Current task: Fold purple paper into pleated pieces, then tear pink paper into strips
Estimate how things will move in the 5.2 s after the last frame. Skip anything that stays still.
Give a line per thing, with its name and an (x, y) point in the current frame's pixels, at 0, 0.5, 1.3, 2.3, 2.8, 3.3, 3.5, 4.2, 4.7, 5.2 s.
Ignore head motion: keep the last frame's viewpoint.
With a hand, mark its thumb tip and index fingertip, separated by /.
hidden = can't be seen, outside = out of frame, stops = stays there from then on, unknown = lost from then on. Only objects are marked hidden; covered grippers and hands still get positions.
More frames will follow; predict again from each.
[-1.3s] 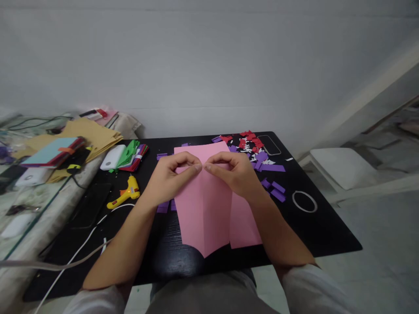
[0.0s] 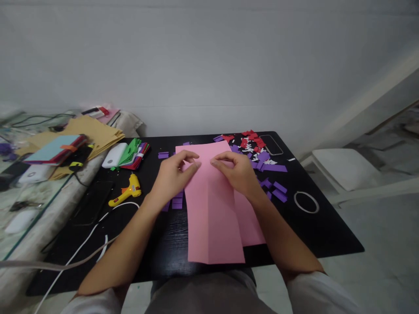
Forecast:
pink paper strip: (197, 211) (205, 237) (200, 231) (198, 229) (196, 232) (183, 211) (188, 178) (199, 177) (195, 177) (189, 180)
pink paper strip: (223, 211) (226, 234) (220, 229) (222, 227) (224, 225) stops
left hand: (200, 165)/(199, 160) (201, 233)/(205, 217) (204, 236)/(200, 214) (202, 249)/(200, 223) (196, 273)/(203, 238) (178, 203)/(185, 206) (181, 158)/(187, 165) (189, 154)/(190, 158) (207, 163)/(204, 158) (205, 163)/(202, 163)
right hand: (211, 162)/(212, 163) (225, 218)/(216, 206) (220, 221)/(215, 205) (219, 231)/(215, 210) (222, 226)/(217, 210) (210, 172)/(204, 170) (202, 155)/(203, 145) (209, 152)/(214, 149) (205, 157)/(209, 148) (211, 155)/(213, 149)

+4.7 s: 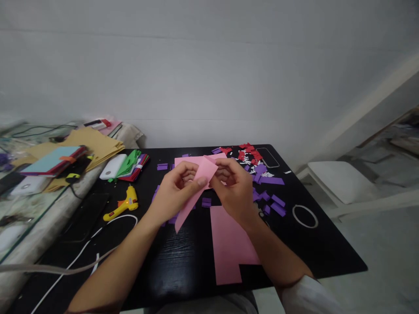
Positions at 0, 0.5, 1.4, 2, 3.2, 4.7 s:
pink paper strip: (194, 192) (188, 195) (181, 206) (181, 209) (181, 210) (187, 201)
left hand: (206, 179)/(203, 173) (204, 178)/(201, 178) (197, 175)/(196, 180) (199, 180)/(197, 183) (203, 184)/(199, 185) (195, 171)/(194, 178)
right hand: (204, 173)/(209, 164) (210, 171)/(212, 164) (196, 186)/(200, 178) (198, 187)/(201, 180) (201, 185)/(202, 184) (203, 176)/(208, 179)

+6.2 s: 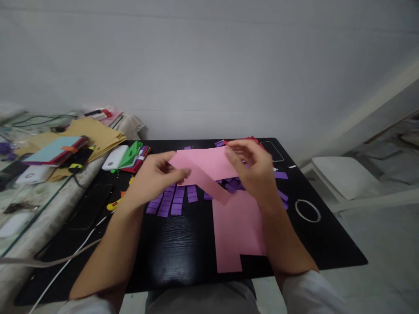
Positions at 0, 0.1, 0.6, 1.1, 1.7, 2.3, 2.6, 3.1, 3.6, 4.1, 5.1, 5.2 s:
pink paper strip: (202, 179) (208, 190) (209, 197) (210, 201) (213, 205) (213, 206) (214, 206) (214, 204) (212, 201) (210, 193) (213, 199) (213, 202)
left hand: (190, 170)/(185, 173) (199, 182)/(194, 184) (204, 176)/(198, 182) (205, 178)/(200, 183) (199, 181)/(204, 172) (199, 181)/(207, 177) (199, 182)/(206, 178) (196, 176)/(200, 172) (197, 173)/(195, 178) (196, 170)/(193, 176) (196, 166)/(192, 170) (199, 168)/(194, 174)
right hand: (224, 155)/(226, 148) (204, 173)/(208, 156) (202, 172)/(206, 165) (202, 172)/(205, 164) (201, 179)/(203, 165) (199, 181)/(202, 171) (199, 181)/(202, 171) (201, 179)/(205, 169) (199, 179)/(204, 170) (201, 171)/(203, 162) (194, 174)/(199, 182) (192, 177)/(197, 185)

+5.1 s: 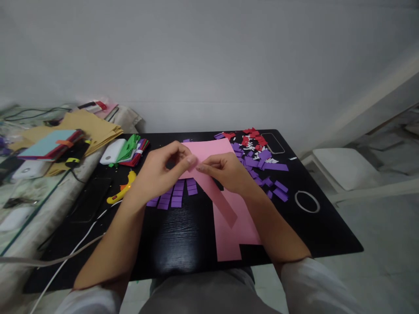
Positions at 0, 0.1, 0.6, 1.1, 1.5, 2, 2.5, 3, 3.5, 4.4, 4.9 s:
pink paper strip: (212, 191) (212, 195) (192, 217) (179, 253) (185, 261) (187, 265) (188, 265) (190, 265) (195, 264) (182, 244) (179, 238)
left hand: (195, 158)/(190, 162) (198, 161)/(193, 167) (166, 196)/(162, 208) (152, 245)/(148, 257) (172, 274)/(179, 265) (175, 279)/(182, 274) (174, 280)/(182, 272) (177, 275)/(183, 273) (177, 275)/(183, 272) (172, 262)/(177, 251) (187, 252)/(187, 231)
right hand: (193, 166)/(198, 175) (191, 169)/(196, 178) (203, 219)/(209, 228) (197, 262)/(191, 254) (194, 277)/(186, 273) (198, 276)/(187, 275) (197, 277)/(188, 273) (202, 273)/(195, 266) (218, 269)/(213, 262) (193, 269)/(188, 252) (188, 268)/(187, 238)

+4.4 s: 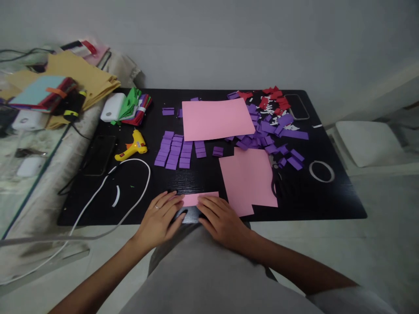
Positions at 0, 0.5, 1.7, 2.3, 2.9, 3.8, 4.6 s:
left hand: (181, 213)/(185, 205) (195, 207)/(195, 189) (196, 213)/(196, 193) (174, 210)/(173, 192) (175, 209)/(173, 192) (167, 201)/(170, 194) (175, 190)/(172, 194)
right hand: (201, 219)/(195, 206) (195, 218)/(194, 195) (198, 217)/(195, 195) (210, 210)/(208, 192) (181, 204)/(179, 191) (218, 195)/(214, 190) (190, 193)/(187, 187)

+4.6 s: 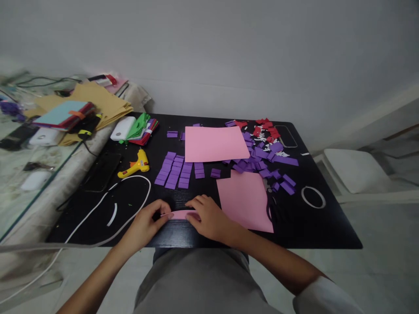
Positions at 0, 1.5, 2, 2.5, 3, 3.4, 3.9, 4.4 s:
pink paper strip: (184, 215) (218, 161) (220, 159) (223, 158) (220, 157) (215, 158) (204, 157) (198, 167)
left hand: (173, 211)/(169, 214) (219, 127)/(215, 127) (221, 130)/(218, 128) (224, 133)/(216, 130) (220, 130)/(218, 127) (225, 131)/(220, 132) (224, 129)/(217, 137) (226, 133)/(225, 148)
right hand: (188, 214)/(185, 208) (221, 139)/(226, 130) (227, 133)/(236, 129) (215, 143)/(225, 133) (220, 139)/(225, 131) (215, 141)/(226, 134) (224, 136)/(226, 125) (224, 143)/(222, 129)

